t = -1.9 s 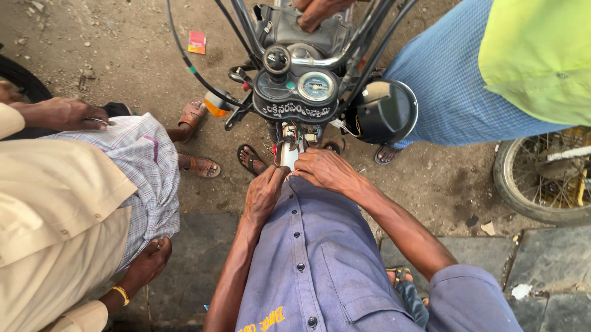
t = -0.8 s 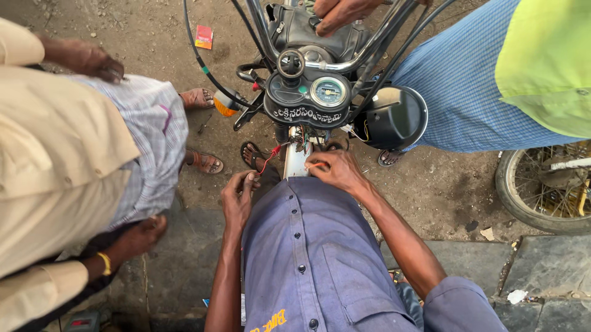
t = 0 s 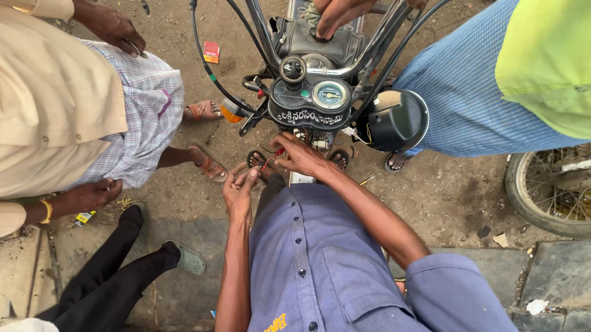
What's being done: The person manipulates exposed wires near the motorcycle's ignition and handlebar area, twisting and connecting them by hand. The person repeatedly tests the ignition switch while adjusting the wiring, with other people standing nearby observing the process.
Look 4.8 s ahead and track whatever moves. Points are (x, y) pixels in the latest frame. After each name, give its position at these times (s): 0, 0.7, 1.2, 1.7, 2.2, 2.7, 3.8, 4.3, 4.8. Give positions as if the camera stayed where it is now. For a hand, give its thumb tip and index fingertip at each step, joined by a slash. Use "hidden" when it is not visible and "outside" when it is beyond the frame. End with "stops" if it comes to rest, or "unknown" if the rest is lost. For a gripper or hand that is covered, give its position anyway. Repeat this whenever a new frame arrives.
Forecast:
red electrical wire: (272, 157) (265, 163) (270, 154) (282, 155) (286, 159) (276, 146) (285, 146) (282, 142) (287, 148)
left hand: (254, 172)/(246, 164) (232, 165)/(223, 161) (251, 163)/(252, 158) (286, 165)/(282, 154) (286, 165)/(284, 159) (261, 155)/(261, 152) (288, 154)/(287, 153) (273, 142)/(278, 141) (286, 157)/(287, 153)
right hand: (274, 165)/(271, 147) (271, 164)/(272, 164) (295, 171)/(284, 147) (293, 163)/(285, 145) (293, 165)/(293, 158) (309, 157)/(308, 155) (293, 152)/(297, 143) (313, 143)/(314, 136) (309, 145)/(304, 140)

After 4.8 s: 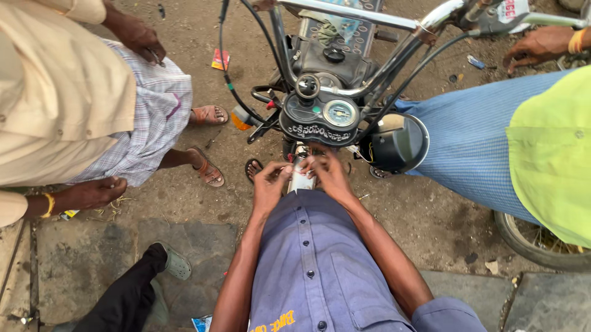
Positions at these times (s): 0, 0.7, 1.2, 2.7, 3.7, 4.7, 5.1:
red electrical wire: (291, 160) (280, 161) (277, 157) (283, 173) (278, 157) (282, 164) (281, 172)
left hand: (289, 169)/(290, 165) (271, 173)/(269, 162) (266, 170)/(258, 163) (274, 179)/(271, 169) (265, 162)/(260, 152) (278, 178)/(276, 171) (275, 183)/(276, 175)
right hand: (312, 159)/(307, 154) (286, 159)/(285, 153) (284, 165)/(284, 160) (285, 152)/(287, 151) (301, 154)/(303, 148) (283, 163)/(282, 156) (285, 165)/(284, 158)

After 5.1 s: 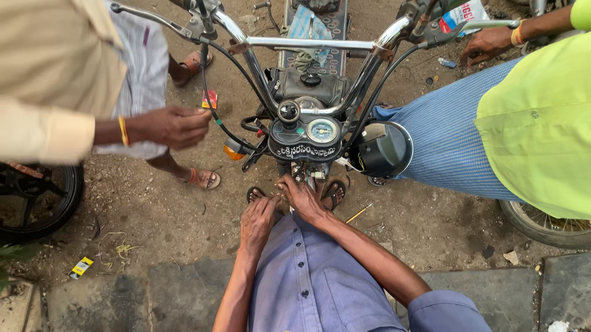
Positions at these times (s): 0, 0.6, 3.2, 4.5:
red electrical wire: (279, 195) (281, 192) hidden (294, 183)
left hand: (275, 207)/(275, 199) (279, 208)/(272, 193) (243, 150)/(250, 154) (294, 106)/(293, 98)
right hand: (282, 188)/(280, 181) (282, 186)/(282, 180) (279, 162)/(278, 154) (296, 179)/(295, 174)

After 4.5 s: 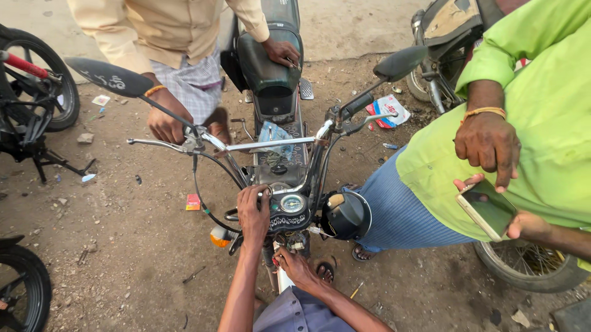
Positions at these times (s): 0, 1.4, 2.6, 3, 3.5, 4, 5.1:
left hand: (266, 192)/(264, 187) (264, 194)/(262, 189) (253, 190)/(249, 181) (255, 193)/(255, 184) (260, 193)/(257, 183) (266, 190)/(251, 174) (264, 192)/(252, 182)

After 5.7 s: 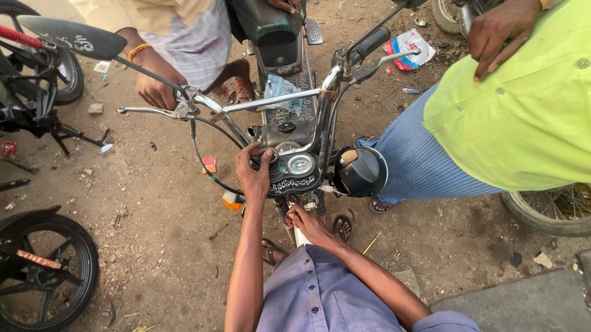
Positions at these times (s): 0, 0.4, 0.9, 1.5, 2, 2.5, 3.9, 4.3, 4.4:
left hand: (271, 152)/(260, 144) (271, 151)/(260, 145) (269, 152)/(260, 146) (270, 153)/(263, 148) (270, 153)/(262, 148) (270, 156)/(261, 143) (281, 231)/(273, 233) (274, 232)/(274, 228) (276, 234)/(278, 227)
right hand: (291, 214)/(288, 209) (292, 213)/(290, 208) (291, 214)/(292, 210) (290, 213)/(290, 209) (293, 213)/(291, 209) (291, 213)/(289, 208) (283, 220)/(282, 221) (287, 213)/(283, 214) (288, 214)/(284, 215)

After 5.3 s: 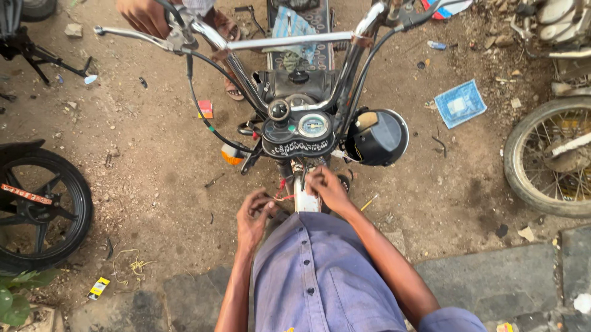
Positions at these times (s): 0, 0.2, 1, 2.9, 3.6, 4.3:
red electrical wire: (283, 196) (282, 197) (284, 189) hidden (271, 191) (280, 195)
left hand: (272, 204)/(265, 191) (272, 207)/(269, 196) (281, 199)/(276, 190) (265, 185)/(263, 174) (268, 197)/(260, 185) (265, 205)/(264, 200)
right hand: (306, 180)/(307, 181) (305, 184)/(305, 185) (289, 196)/(284, 190) (265, 195)/(262, 187) (276, 193)/(276, 191) (299, 184)/(295, 182)

